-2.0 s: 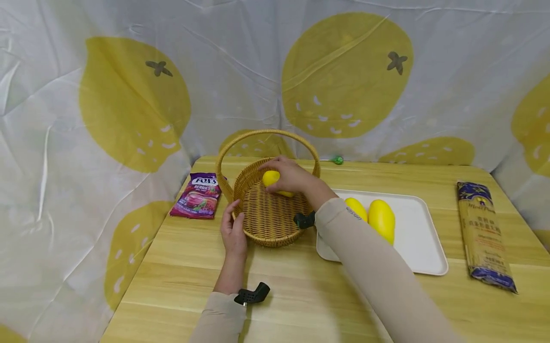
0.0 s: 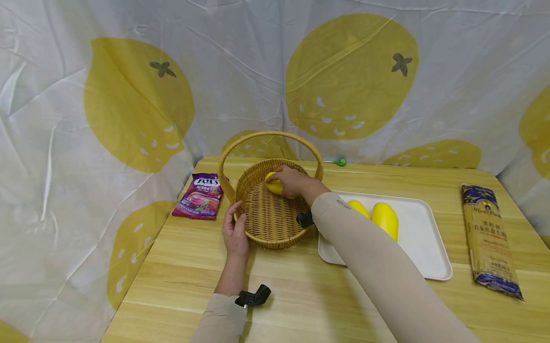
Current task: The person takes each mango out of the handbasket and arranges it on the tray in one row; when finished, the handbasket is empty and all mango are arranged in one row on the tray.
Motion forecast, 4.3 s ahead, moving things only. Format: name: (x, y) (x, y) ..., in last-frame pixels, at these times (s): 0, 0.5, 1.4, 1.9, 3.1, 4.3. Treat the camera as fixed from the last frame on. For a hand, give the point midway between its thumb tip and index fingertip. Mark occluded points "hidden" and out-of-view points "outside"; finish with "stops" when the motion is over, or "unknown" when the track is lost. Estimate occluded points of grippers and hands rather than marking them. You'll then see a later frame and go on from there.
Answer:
yellow mango: (278, 185) (278, 188) (283, 190) (309, 213) (421, 202) (416, 231)
right hand: (268, 188) (266, 188) (272, 195) (296, 216) (415, 186) (412, 214)

